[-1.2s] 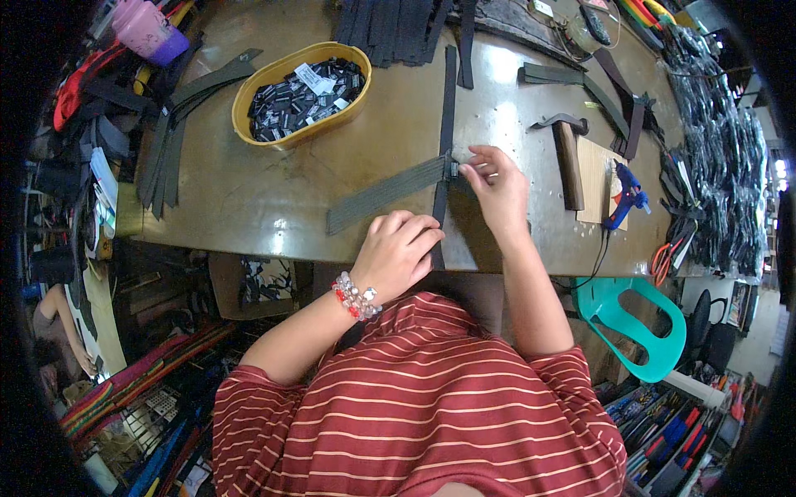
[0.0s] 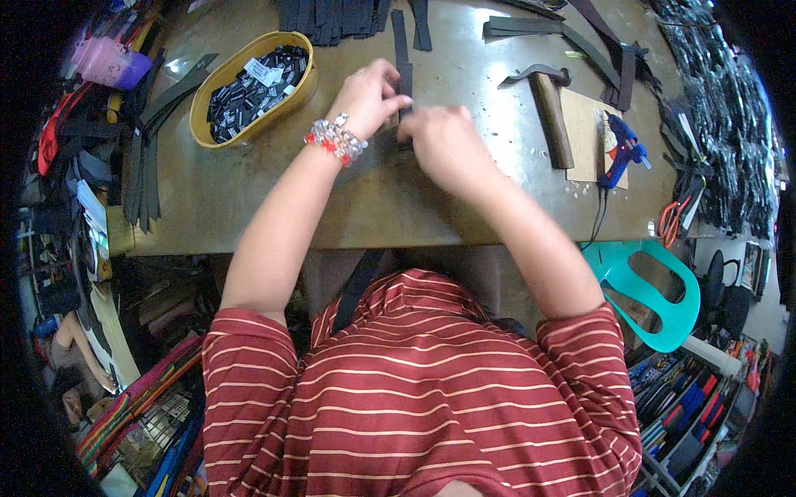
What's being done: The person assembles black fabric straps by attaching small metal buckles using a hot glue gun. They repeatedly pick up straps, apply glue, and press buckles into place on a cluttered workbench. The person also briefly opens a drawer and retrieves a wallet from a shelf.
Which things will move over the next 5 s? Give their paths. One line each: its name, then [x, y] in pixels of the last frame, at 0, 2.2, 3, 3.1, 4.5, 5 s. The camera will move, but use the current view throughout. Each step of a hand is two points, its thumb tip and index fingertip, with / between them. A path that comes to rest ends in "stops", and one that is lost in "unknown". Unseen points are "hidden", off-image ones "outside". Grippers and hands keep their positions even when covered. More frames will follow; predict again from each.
olive V-shaped strap with black stem: [405, 114] [357, 108] stops

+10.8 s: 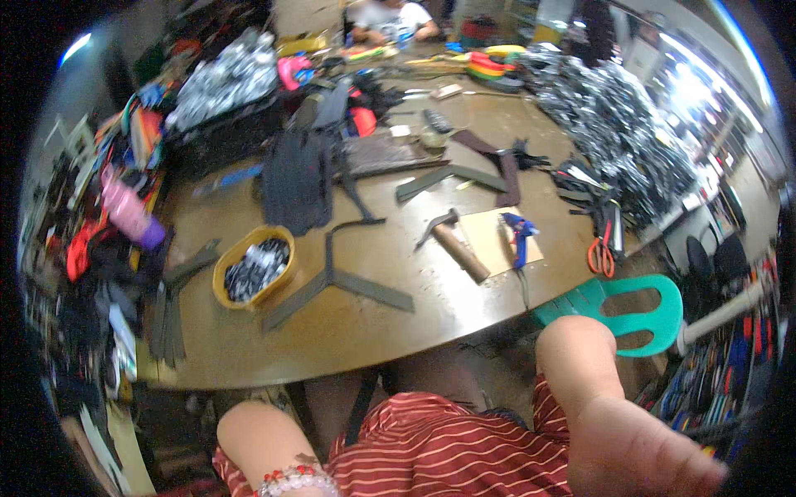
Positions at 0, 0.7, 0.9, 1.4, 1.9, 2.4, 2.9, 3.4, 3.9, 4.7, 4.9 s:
olive V-shaped strap with black stem: [331, 276] [358, 277] [356, 264] [361, 287] [359, 295] [354, 284] [349, 288] stops
blue hot glue gun: [519, 235] [519, 235] [519, 235] [519, 235] [519, 235] [519, 235] [519, 235] [519, 235] [519, 235] [523, 219] [505, 197]
small black-and-white label: hidden hidden hidden hidden hidden [256, 249] [323, 281] [393, 338] [389, 335] [337, 278] [332, 282]
left hand: outside/[337, 487] [361, 289]/[359, 281] [355, 272]/[349, 259] [353, 283]/[356, 278] [345, 316]/[355, 310] [255, 251]/[252, 248] [327, 277]/[327, 267] [382, 333]/[378, 311] [377, 336]/[378, 321] [325, 280]/[330, 280] [324, 288]/[329, 287]

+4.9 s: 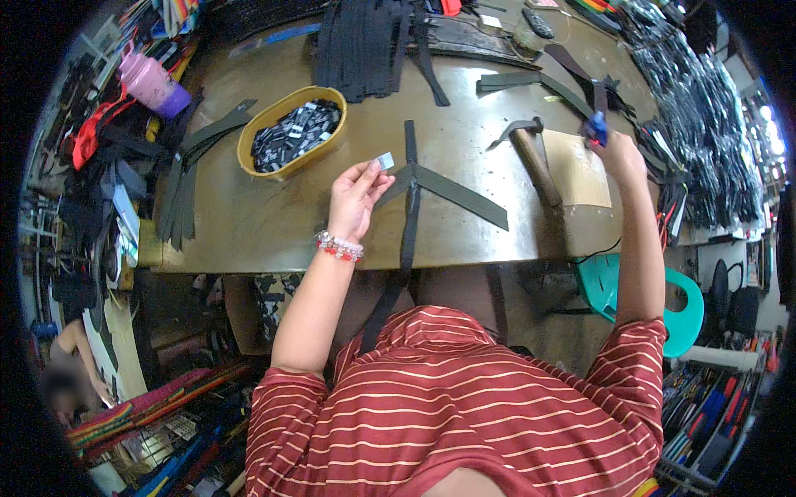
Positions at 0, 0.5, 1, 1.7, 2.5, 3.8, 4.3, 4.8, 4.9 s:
olive V-shaped strap with black stem: [413, 173] [413, 173] [413, 173] [413, 173] [415, 179] [430, 217] [427, 214] [344, 217] [324, 192]
blue hot glue gun: [598, 128] [463, 167] [586, 145] [598, 174] stops
wooden-handled hammer: [532, 162] [532, 162] [532, 162] [532, 162] [532, 162] [535, 156] [466, 220] [524, 157] [522, 158]
small black-and-white label: [386, 160] [387, 160] [385, 166] [432, 211] [410, 174] [416, 211] [416, 211] hidden hidden
left hand: [373, 166]/[379, 166] [376, 166]/[382, 165] [371, 170]/[376, 169] [422, 212]/[419, 214] [394, 199]/[410, 179] [435, 263]/[445, 224] [445, 286]/[448, 234] [365, 225]/[374, 214] [342, 197]/[350, 194]
right hand: [582, 149]/[602, 151] [457, 185]/[475, 169] [564, 151]/[571, 151] [430, 218]/[434, 215] [438, 198]/[418, 186] [533, 175]/[533, 144] [463, 238]/[462, 203] [530, 175]/[536, 149] [528, 178]/[532, 151]

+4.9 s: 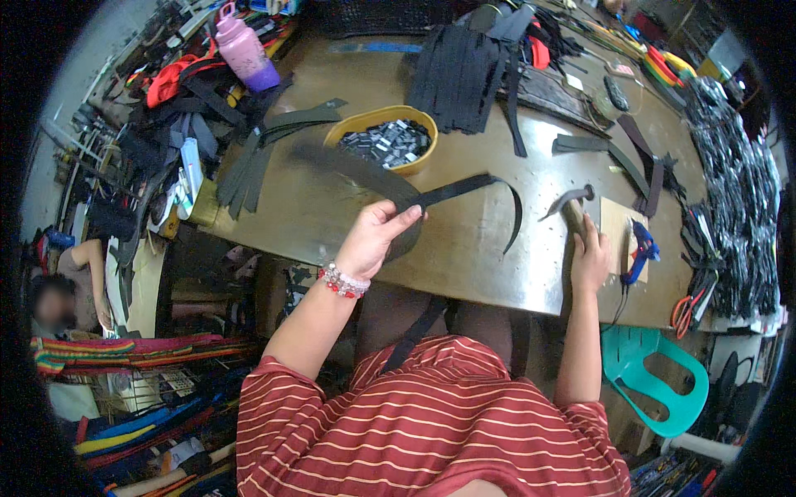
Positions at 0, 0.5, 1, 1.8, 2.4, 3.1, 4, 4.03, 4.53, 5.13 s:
olive V-shaped strap with black stem: [404, 209] [251, 70] [270, 116] stops
blue hot glue gun: [642, 248] [642, 248] [642, 248] [642, 248] [642, 248] [642, 248] [657, 212] [648, 201] [529, 212] [642, 236]
wooden-handled hammer: [578, 220] [577, 220] [572, 219] [572, 184] [580, 197] stops
narrow black webbing strap: [511, 114] [511, 114] [511, 114] [492, 104] [520, 127] [492, 194] [492, 205] stops
left hand: [416, 217]/[423, 216] [245, 77]/[248, 72] [515, 131]/[503, 130] [484, 128]/[476, 128] [455, 115]/[473, 129] [498, 152]/[495, 120] [487, 243]/[491, 200] [488, 243]/[491, 200] [492, 250]/[496, 184] [483, 248]/[489, 181]
right hand: [578, 240]/[588, 216] [579, 239]/[588, 216] [572, 241]/[582, 218] [573, 200]/[579, 183] [521, 166]/[524, 163] [472, 299]/[473, 288] [641, 222]/[654, 227] [634, 214]/[648, 220] [522, 233]/[545, 227] [630, 253]/[645, 258]

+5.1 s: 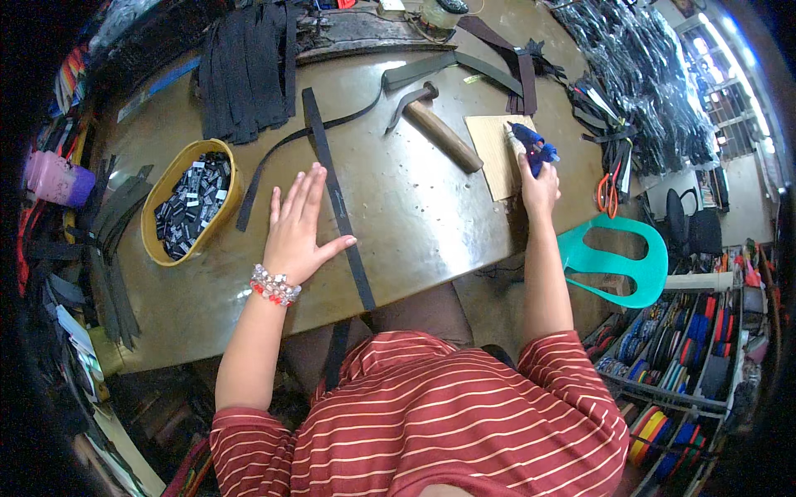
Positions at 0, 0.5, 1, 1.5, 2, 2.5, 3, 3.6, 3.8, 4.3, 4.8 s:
blue hot glue gun: [532, 145] hidden hidden hidden [555, 196] [555, 196] [555, 196] [533, 111] [413, 153] [315, 233] [521, 143]
olive V-shaped strap: [455, 58] [458, 59] [461, 61] [462, 58] [464, 36] [344, 200] stops
left hand: [352, 241]/[322, 169] [349, 236]/[313, 167] [350, 229]/[317, 166] [349, 225]/[322, 170] [337, 215]/[315, 167] [326, 209]/[318, 206] [326, 214]/[331, 199] [322, 215]/[334, 190] [324, 207]/[315, 173] [331, 210]/[321, 173] [325, 213]/[318, 178]
right hand: [523, 160]/[542, 157] [464, 64]/[477, 58] [467, 73]/[478, 63] [473, 69]/[484, 48] [468, 46]/[474, 33] [368, 196]/[368, 186] [358, 205]/[354, 196] [513, 114]/[533, 120] [440, 155]/[465, 140] [377, 199]/[400, 175] [511, 138]/[524, 138]

